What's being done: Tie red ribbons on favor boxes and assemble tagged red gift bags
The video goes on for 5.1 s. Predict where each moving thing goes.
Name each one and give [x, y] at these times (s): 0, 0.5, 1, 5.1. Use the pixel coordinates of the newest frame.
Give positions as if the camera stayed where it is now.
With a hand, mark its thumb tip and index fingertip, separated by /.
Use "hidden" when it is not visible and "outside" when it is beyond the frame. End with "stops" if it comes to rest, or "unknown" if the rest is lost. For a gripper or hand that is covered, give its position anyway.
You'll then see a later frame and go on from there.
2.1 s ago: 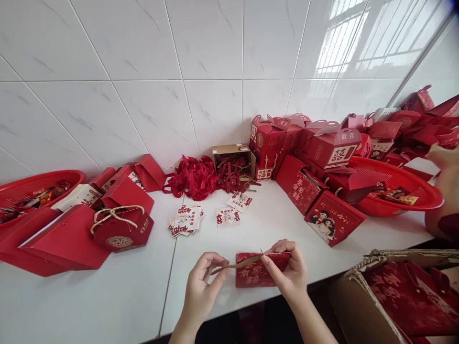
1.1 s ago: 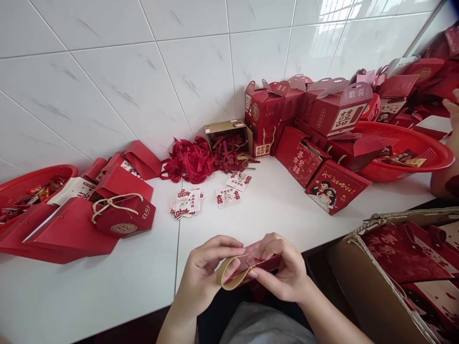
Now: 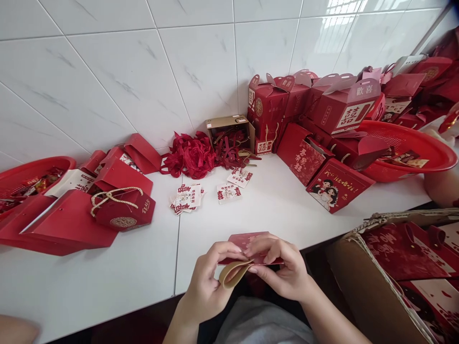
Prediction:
left hand: [242, 269]/[241, 253] [249, 269]/[256, 256] [251, 263]/[253, 263] [184, 219]/[173, 210]
right hand: [252, 268]/[270, 272] [255, 265]/[268, 268] [256, 260]/[269, 265] [214, 151]/[216, 149]

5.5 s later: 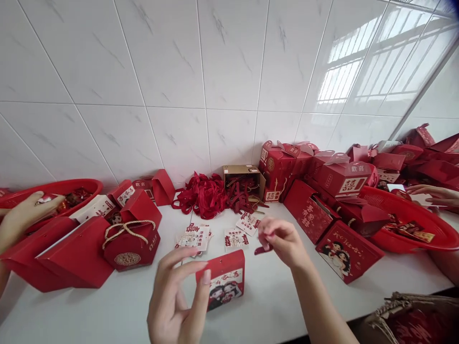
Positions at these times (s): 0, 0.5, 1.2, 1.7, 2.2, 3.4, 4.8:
small red favor box with white couple panel: [222, 281] [224, 280] [225, 281] [223, 290] [226, 288] [229, 332] [236, 321]
dark red handle strap: [264, 243] outside [251, 299] [230, 282] [226, 286] [211, 307] outside
left hand: [205, 269]/[205, 264] [270, 323]/[285, 325] [214, 280]/[192, 249] [220, 276]/[221, 281] [228, 287]/[217, 276] [208, 299]/[192, 285] outside/[247, 334]
right hand: [264, 233]/[260, 234] outside/[292, 343] [254, 300]/[254, 304] [233, 280]/[229, 282] [231, 274]/[237, 260] [239, 341]/[251, 331] [247, 339]/[262, 337]

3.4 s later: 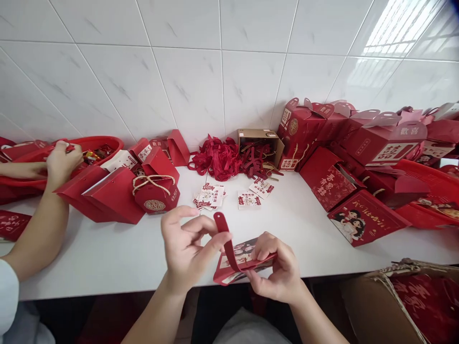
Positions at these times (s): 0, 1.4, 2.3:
small red favor box with white couple panel: [242, 262] [250, 255] [257, 249]
dark red handle strap: [227, 243] [247, 276] [250, 269]
left hand: [225, 235]/[211, 222] [241, 274]/[259, 264] [251, 259]/[257, 259]
right hand: [250, 269]/[262, 264] [258, 269]/[271, 268] [263, 264]/[257, 258]

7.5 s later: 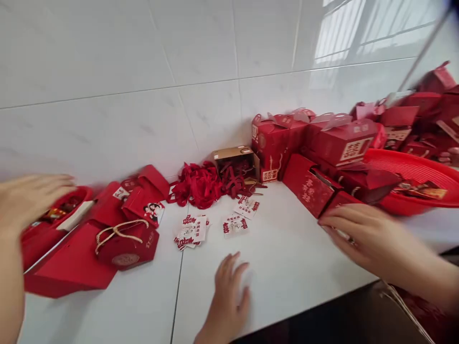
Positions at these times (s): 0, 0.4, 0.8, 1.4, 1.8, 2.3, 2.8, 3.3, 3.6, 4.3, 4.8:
small red favor box with cartoon couple: [144, 207] [144, 207] [144, 207] [144, 207] [144, 207] [144, 207] [172, 206] [261, 272] [261, 275] [266, 260] [265, 304]
tan handle strap with gold stud: hidden [250, 187] [248, 194] [235, 275] [244, 339] [229, 318] [271, 297] [266, 284] [265, 281] [262, 272] [251, 305]
left hand: [243, 289]/[250, 266] [211, 284]/[214, 269] [212, 265]/[214, 261] [232, 292]/[234, 291] [217, 314]/[221, 312] [179, 242]/[176, 234] [165, 206]/[155, 192] [249, 265]/[250, 263] [249, 267]/[251, 264] [270, 278]/[269, 280] [228, 296]/[234, 298]

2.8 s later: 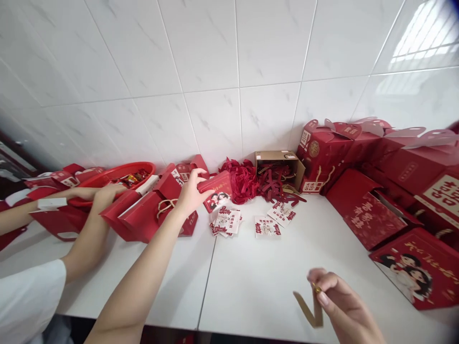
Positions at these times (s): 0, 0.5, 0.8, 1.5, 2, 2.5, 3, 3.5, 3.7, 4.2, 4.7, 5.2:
small red favor box with cartoon couple: [217, 191] [294, 281] [294, 283] [301, 270] [298, 313] [325, 304] [321, 309] [314, 318] [315, 316] [307, 299] [317, 299] [331, 312]
tan handle strap with gold stud: [313, 309] [306, 294] [304, 291] [301, 281] [297, 307] [321, 324] [306, 304] [304, 304] [308, 316] [315, 343] [318, 343] [326, 324]
left hand: [213, 190]/[208, 176] [287, 269]/[288, 268] [287, 270]/[289, 269] [307, 290]/[305, 291] [277, 289]/[290, 293] [312, 307]/[334, 310] [319, 301]/[328, 300] [317, 303]/[324, 309] [318, 317]/[327, 322] [309, 326]/[321, 336] [308, 324]/[328, 335] [326, 320]/[335, 313]
right hand: [319, 289]/[319, 296] [300, 280]/[299, 280] [301, 276]/[300, 276] [318, 263]/[326, 273] [310, 318]/[325, 315] [331, 321]/[351, 325] [322, 320]/[340, 325] [320, 323]/[334, 323] [323, 327]/[338, 330] [328, 329]/[344, 340] [333, 330]/[347, 343] [346, 335]/outside

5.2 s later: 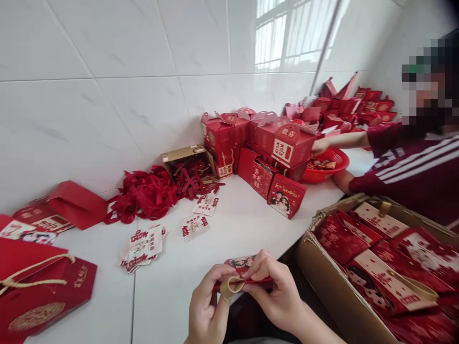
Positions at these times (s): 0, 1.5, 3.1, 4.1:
small red favor box with cartoon couple: [245, 270] [342, 230] hidden hidden
red gift bag with wedding couple: [285, 196] [285, 196] [285, 196] [242, 218]
red gift bag with floral print and gold lettering: [261, 178] [261, 178] [261, 178] [212, 203]
plain red gift bag: [247, 163] [247, 163] [247, 163] [214, 179]
left hand: [234, 284]/[236, 273] [284, 283]/[286, 259] [235, 187]/[245, 173] [208, 198]/[202, 196]
right hand: [244, 284]/[256, 289] [338, 238]/[353, 220] [322, 127]/[322, 121] [249, 203]/[244, 201]

